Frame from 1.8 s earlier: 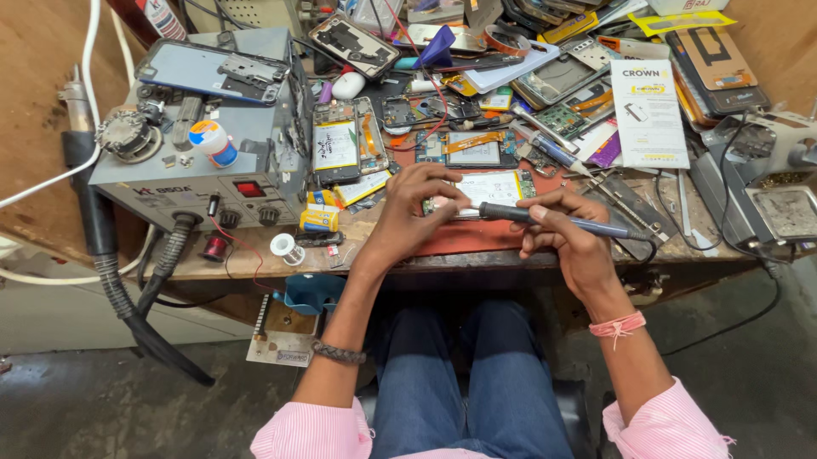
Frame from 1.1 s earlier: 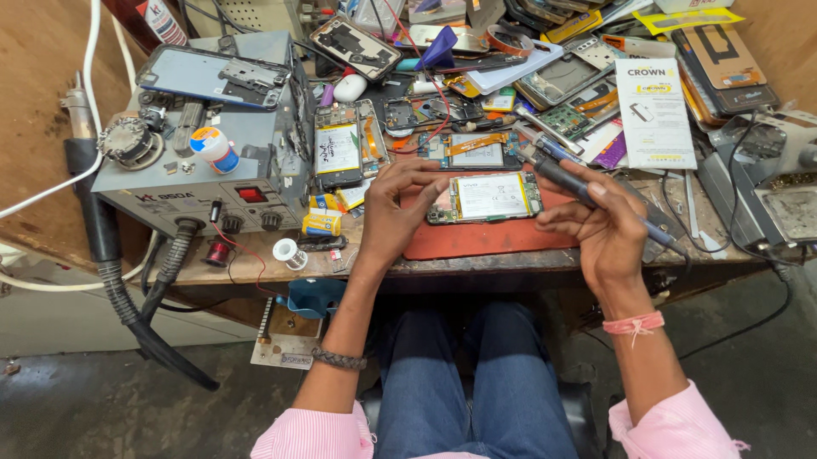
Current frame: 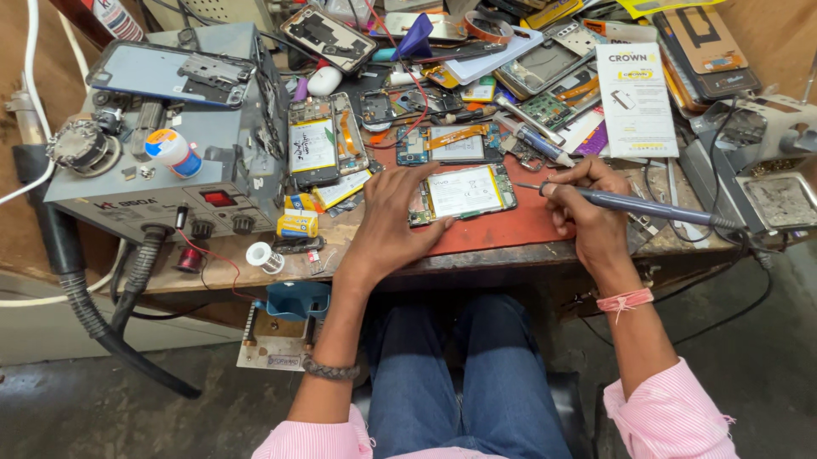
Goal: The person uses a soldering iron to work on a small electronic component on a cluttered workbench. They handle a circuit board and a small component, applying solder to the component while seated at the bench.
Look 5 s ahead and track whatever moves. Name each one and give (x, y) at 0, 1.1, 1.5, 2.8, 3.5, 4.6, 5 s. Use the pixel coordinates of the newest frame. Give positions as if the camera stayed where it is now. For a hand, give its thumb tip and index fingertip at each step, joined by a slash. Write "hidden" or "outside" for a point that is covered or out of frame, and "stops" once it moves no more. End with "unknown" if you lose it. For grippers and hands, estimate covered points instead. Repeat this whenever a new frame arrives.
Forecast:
blue-grey soldering iron: (625, 204) (606, 205) (605, 206) (612, 206) (618, 208) (611, 208) (610, 208)
left hand: (450, 222)/(434, 164) (455, 221)/(453, 174) (455, 223)/(451, 174) (462, 221)/(450, 170) (465, 220)/(454, 171) (474, 220)/(458, 163) (474, 218)/(459, 165)
right hand: (547, 185)/(555, 181) (537, 192)/(542, 191) stops

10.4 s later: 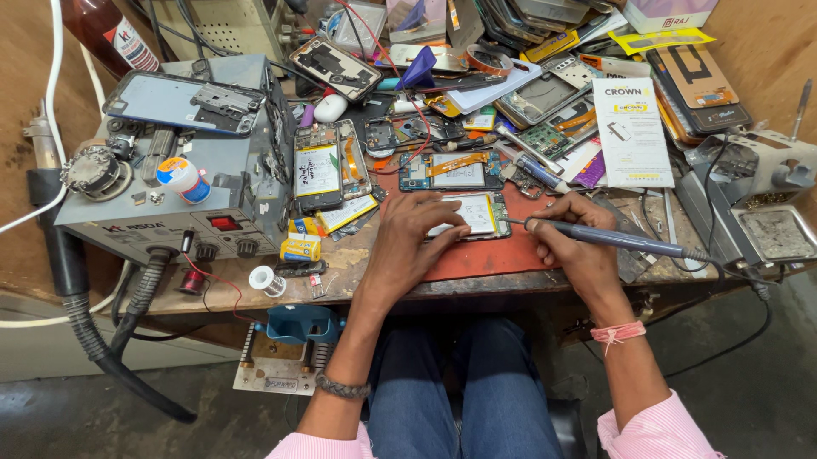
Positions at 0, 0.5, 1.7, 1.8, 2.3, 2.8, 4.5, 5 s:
blue-grey soldering iron: (604, 237) (605, 235) (600, 238) (593, 241) (536, 252) (531, 254) (571, 234) (543, 248)
white phone battery with yellow edges: (466, 213) (463, 206) (461, 201) (461, 202) (460, 207) (448, 210) (489, 180) (462, 195)
left hand: (465, 233)/(457, 219) (462, 216)/(454, 208) (463, 200)/(457, 194) (461, 202)/(456, 197) (454, 210)/(451, 198) (418, 237)/(414, 220) unknown
right hand: (532, 220)/(538, 222) (536, 219)/(541, 217) (542, 203)/(533, 191) (536, 206)/(532, 188) (478, 228)/(481, 190) (476, 223)/(475, 191) (527, 186)/(540, 162) (497, 204)/(500, 176)

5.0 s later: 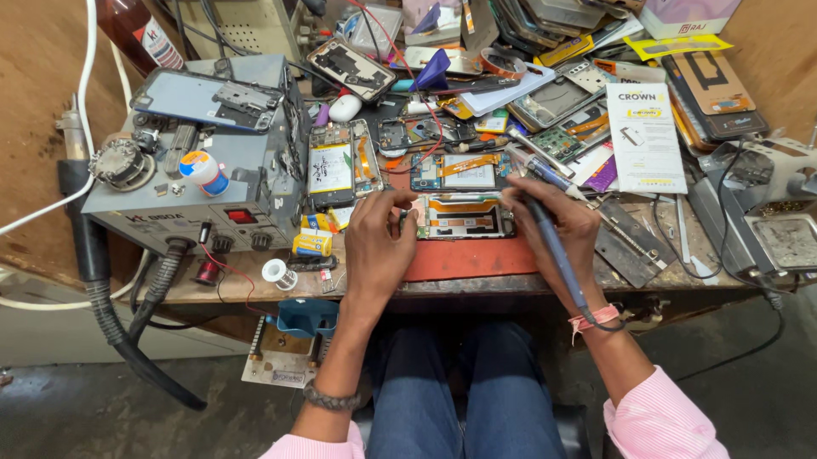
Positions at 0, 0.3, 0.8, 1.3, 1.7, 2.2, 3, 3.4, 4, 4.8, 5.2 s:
blue-grey soldering iron: (554, 247) (567, 241) (572, 240) (573, 241) (572, 239) (571, 238) (552, 246) (539, 249) (536, 242) (538, 245) (541, 247)
white phone battery with yellow edges: (475, 193) (486, 181) (494, 183) (496, 182) (493, 182) (490, 183) (466, 202) (462, 210) stops
left hand: (414, 214)/(413, 198) (458, 224)/(455, 216) (501, 225)/(495, 217) (498, 216)/(488, 212) (503, 239)/(492, 218) (499, 238)/(491, 215) (441, 220)/(443, 209) (443, 236)/(437, 221) (445, 238)/(424, 210) (447, 238)/(423, 202) (449, 239)/(426, 213)
right hand: (510, 202)/(513, 175) (520, 195)/(528, 165) (526, 191)/(536, 163) (527, 190)/(537, 163) (527, 188)/(537, 162) (525, 191)/(535, 164) (499, 209)/(497, 186) (484, 222)/(490, 186) stops

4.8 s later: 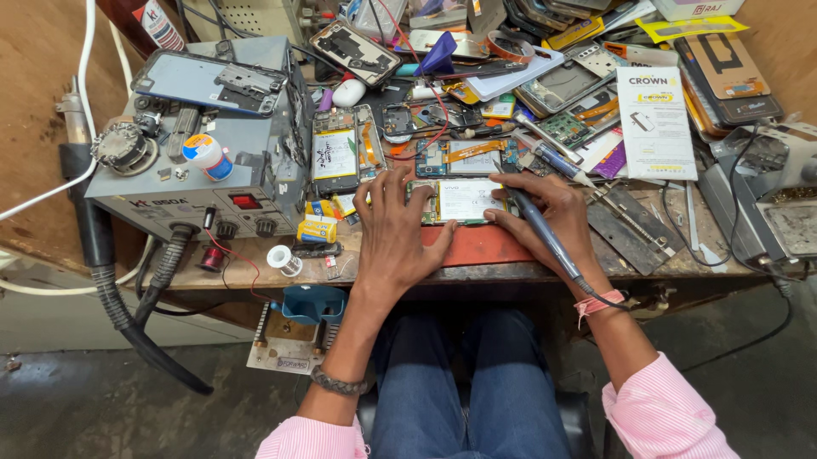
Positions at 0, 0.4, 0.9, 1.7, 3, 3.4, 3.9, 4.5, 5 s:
blue-grey soldering iron: (545, 233) (548, 235) (615, 211) (620, 224) (630, 231) (621, 227) (632, 232) (623, 226) (618, 225)
left hand: (451, 225)/(428, 189) (453, 226)/(430, 200) (455, 228)/(433, 186) (494, 210)/(498, 202) (499, 207)/(497, 196) (496, 202)/(485, 194) (499, 212)/(505, 196) (494, 203)/(492, 193) (496, 207)/(498, 199)
right hand: (487, 216)/(494, 175) (489, 212)/(497, 176) (554, 176)/(542, 172) (545, 200)/(556, 209) (564, 190)/(581, 195) (546, 198)/(562, 202) (560, 191)/(574, 196) (549, 195)/(564, 199) (542, 201)/(559, 206)

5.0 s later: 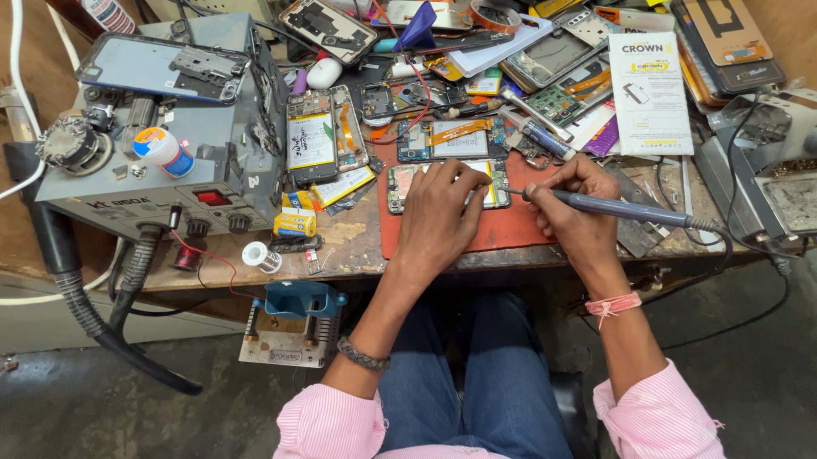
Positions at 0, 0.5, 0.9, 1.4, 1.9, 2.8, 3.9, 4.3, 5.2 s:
blue-grey soldering iron: (610, 207) (608, 207) (608, 207) (609, 209) (610, 208) (630, 206) (617, 204) (613, 204) (611, 208)
left hand: (481, 192)/(483, 183) (483, 195)/(485, 186) (483, 195)/(485, 186) (484, 194)/(485, 186) (483, 194)/(485, 186) (482, 183)/(482, 173) (498, 190)/(487, 183) (484, 184)/(476, 179) (487, 186)/(478, 179)
right hand: (530, 183)/(548, 188) (529, 184)/(547, 188) (528, 184)/(545, 190) (527, 185)/(545, 191) (533, 185)/(549, 190) (558, 168)/(569, 174) (540, 177)/(557, 184) (533, 182)/(550, 187) (533, 184)/(548, 190)

